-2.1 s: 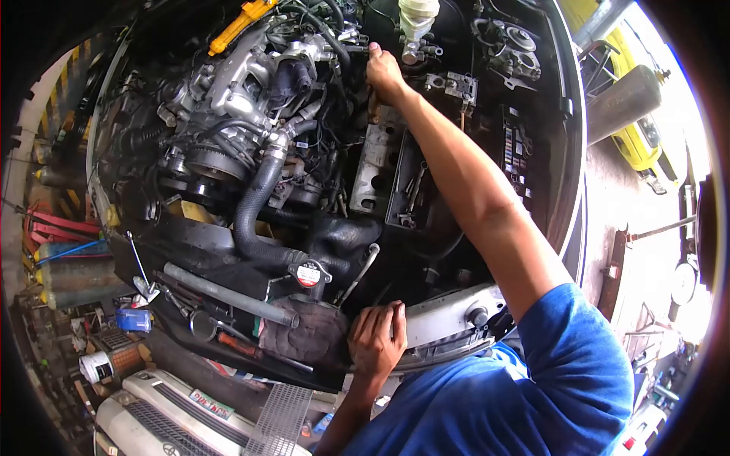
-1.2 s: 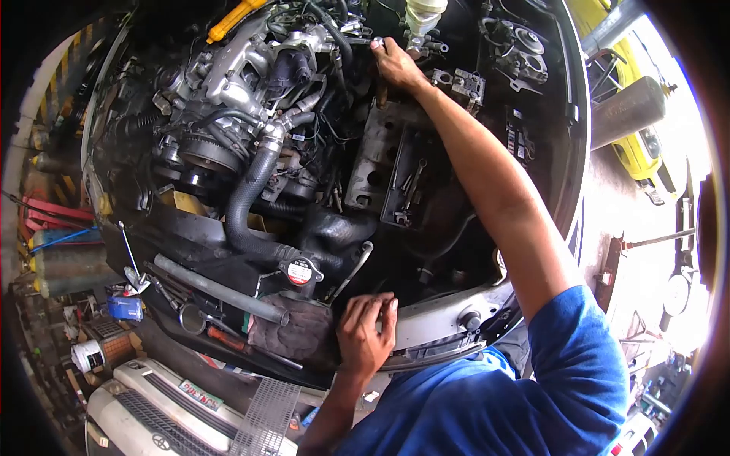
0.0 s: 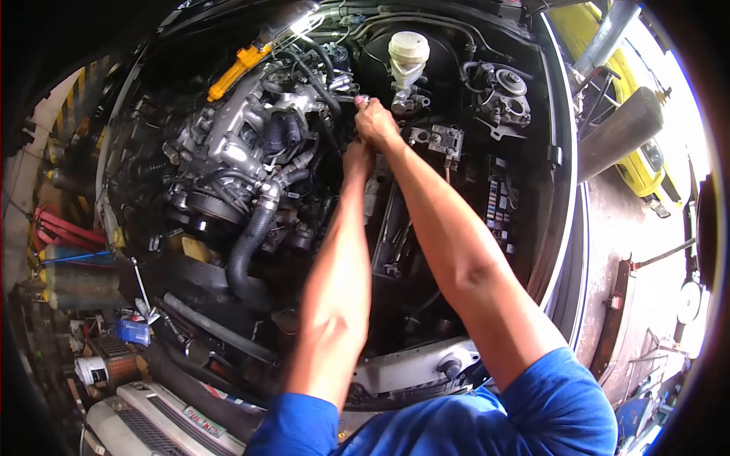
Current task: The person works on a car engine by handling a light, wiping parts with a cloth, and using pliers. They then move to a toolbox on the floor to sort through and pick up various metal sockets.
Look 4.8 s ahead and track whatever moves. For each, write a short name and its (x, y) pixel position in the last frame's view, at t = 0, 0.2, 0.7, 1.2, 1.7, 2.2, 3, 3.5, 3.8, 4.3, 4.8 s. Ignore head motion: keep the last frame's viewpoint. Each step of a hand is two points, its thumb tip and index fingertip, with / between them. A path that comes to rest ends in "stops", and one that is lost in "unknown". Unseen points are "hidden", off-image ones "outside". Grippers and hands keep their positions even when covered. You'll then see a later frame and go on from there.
yellow-handled ratchet wrench: (364, 120) (365, 116) (368, 186) (289, 382) (238, 362) stops
dirty grey-green rag: (288, 372) (288, 372) (288, 372) (288, 372) (288, 372) (289, 375) (294, 386) (316, 427) (301, 415) (320, 434) (339, 450)
left hand: (370, 137)/(368, 144) (377, 144)/(373, 151) (317, 203)/(282, 155) (222, 382)/(215, 376) (234, 391)/(222, 381) (346, 390)/(329, 379) (281, 396)/(281, 387) (300, 438)/(299, 418) (263, 422)/(271, 397) (334, 416)/(302, 399) (417, 416)/(397, 385)
right hand: (357, 96)/(368, 107) (359, 94)/(370, 108) (342, 137)/(327, 154) (244, 400)/(249, 393) (311, 419)/(308, 405) (429, 385)/(428, 364) (414, 440)/(393, 410) (347, 455)/(308, 445) (412, 423)/(341, 450) outside outside

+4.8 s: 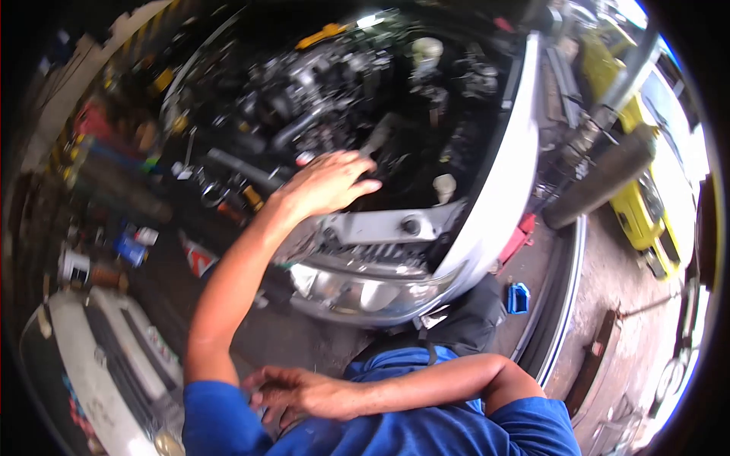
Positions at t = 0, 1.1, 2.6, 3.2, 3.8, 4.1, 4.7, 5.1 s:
left hand: (376, 186)/(367, 170) (476, 176)/(463, 160) (593, 304)/(590, 285) (577, 295)/(578, 279) (573, 300)/(575, 287) (564, 305)/(566, 290) (391, 339)/(387, 325) (344, 382)/(339, 379)
right hand: (257, 404)/(243, 392) (325, 356)/(268, 375) (578, 365)/(503, 372) (593, 386)/(525, 424) (612, 420)/(607, 435) (583, 449)/outside (481, 361)/(484, 351) (460, 366)/(473, 366)

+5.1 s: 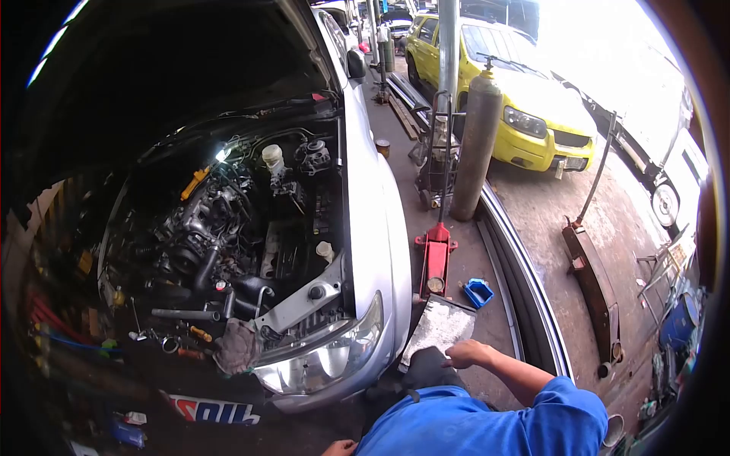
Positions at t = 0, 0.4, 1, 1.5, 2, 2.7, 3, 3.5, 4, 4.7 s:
left hand: (360, 442)/(357, 444) (352, 455)/(343, 453) outside outside outside outside outside outside outside (115, 339)/(116, 338)
right hand: (440, 368)/(454, 360) (366, 401)/(359, 384) (456, 452)/(458, 451) outside outside outside outside outside (163, 428)/(167, 422) (149, 380)/(157, 379)

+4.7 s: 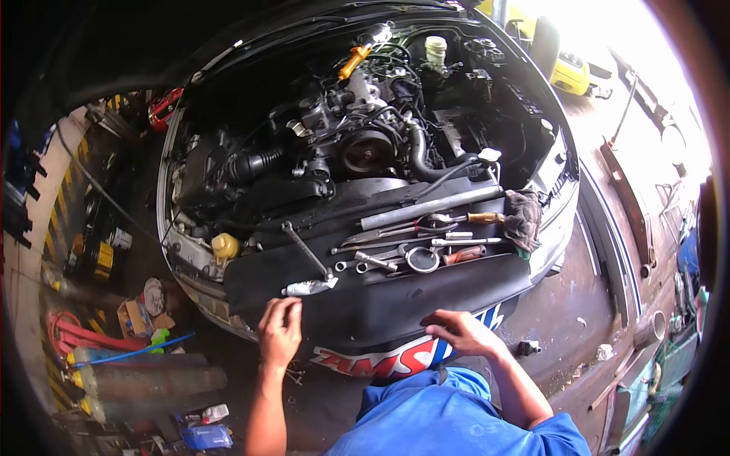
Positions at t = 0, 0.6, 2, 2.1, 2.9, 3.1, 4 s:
left hand: (296, 305)/(296, 301) (395, 257)/(368, 242) (412, 182)/(383, 171) (441, 138)/(425, 126) (489, 147)/(489, 144) (492, 138)/(489, 132) (473, 119)/(474, 115)
right hand: (429, 330)/(427, 324) (541, 169)/(543, 152) (541, 172)/(537, 165) (541, 173)/(536, 165) stops

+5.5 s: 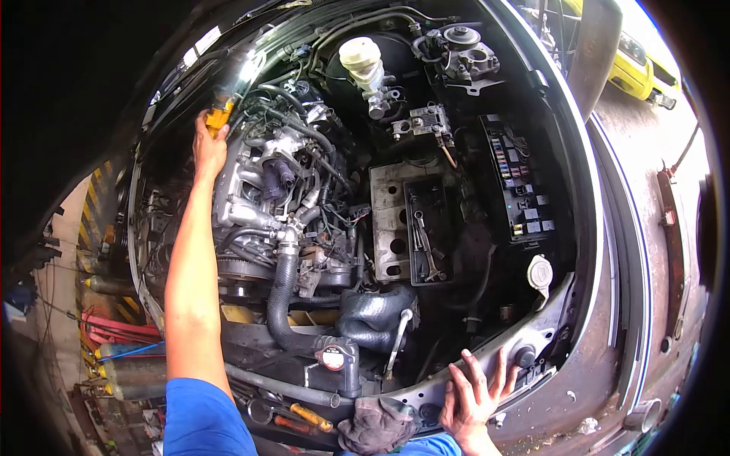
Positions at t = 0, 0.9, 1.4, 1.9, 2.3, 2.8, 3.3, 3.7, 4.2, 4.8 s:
dirty grey-green rag: (378, 425) (378, 425) (378, 425) (404, 424) (375, 418) (330, 413) stops
work light with orange handle: (221, 111) (194, 198) (195, 209) stops
left hand: (226, 124)/(205, 109) (196, 213)/(176, 192) (262, 393)/(257, 370) outside outside (433, 404)/(421, 395) (407, 244)/(397, 236) (256, 123)/(250, 122) (261, 108)/(258, 121) (295, 118)/(285, 123)
right hand: (454, 385)/(454, 371) (453, 387)/(451, 370) (451, 393)/(458, 380) (450, 395)/(456, 385) (447, 407)/(450, 388) (497, 422)/(484, 408) (478, 296)/(463, 273) (389, 179)/(389, 165) (372, 145)/(384, 136) (368, 137)/(373, 133)

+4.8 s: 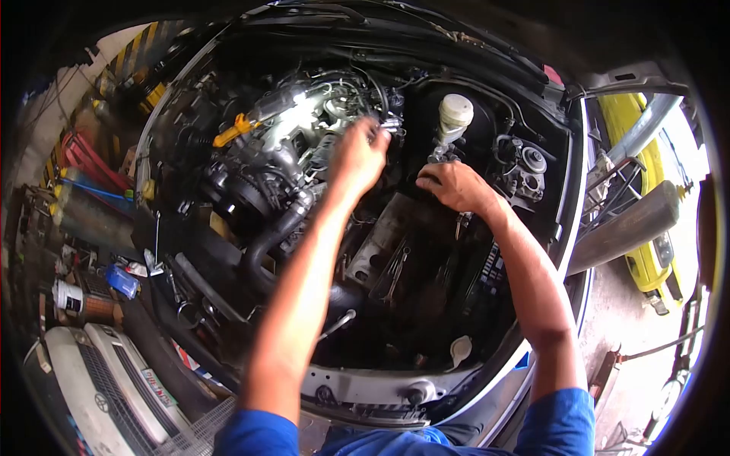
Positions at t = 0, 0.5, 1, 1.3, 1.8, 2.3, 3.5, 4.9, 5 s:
left hand: (385, 132)/(374, 127) (419, 262)/(409, 266) (429, 277)/(416, 282) (428, 277)/(417, 280) (429, 277)/(418, 280) (432, 279)/(421, 281) (435, 279)/(426, 285) (433, 272)/(425, 271) (429, 260)/(425, 260)
right hand: (421, 183)/(425, 180) (367, 101)/(366, 101) (369, 113)/(371, 112) (367, 122)/(372, 108) (369, 113)/(374, 105) (365, 112)/(373, 110) (363, 105)/(370, 116) (531, 239)/(529, 235) (529, 239)/(528, 235)

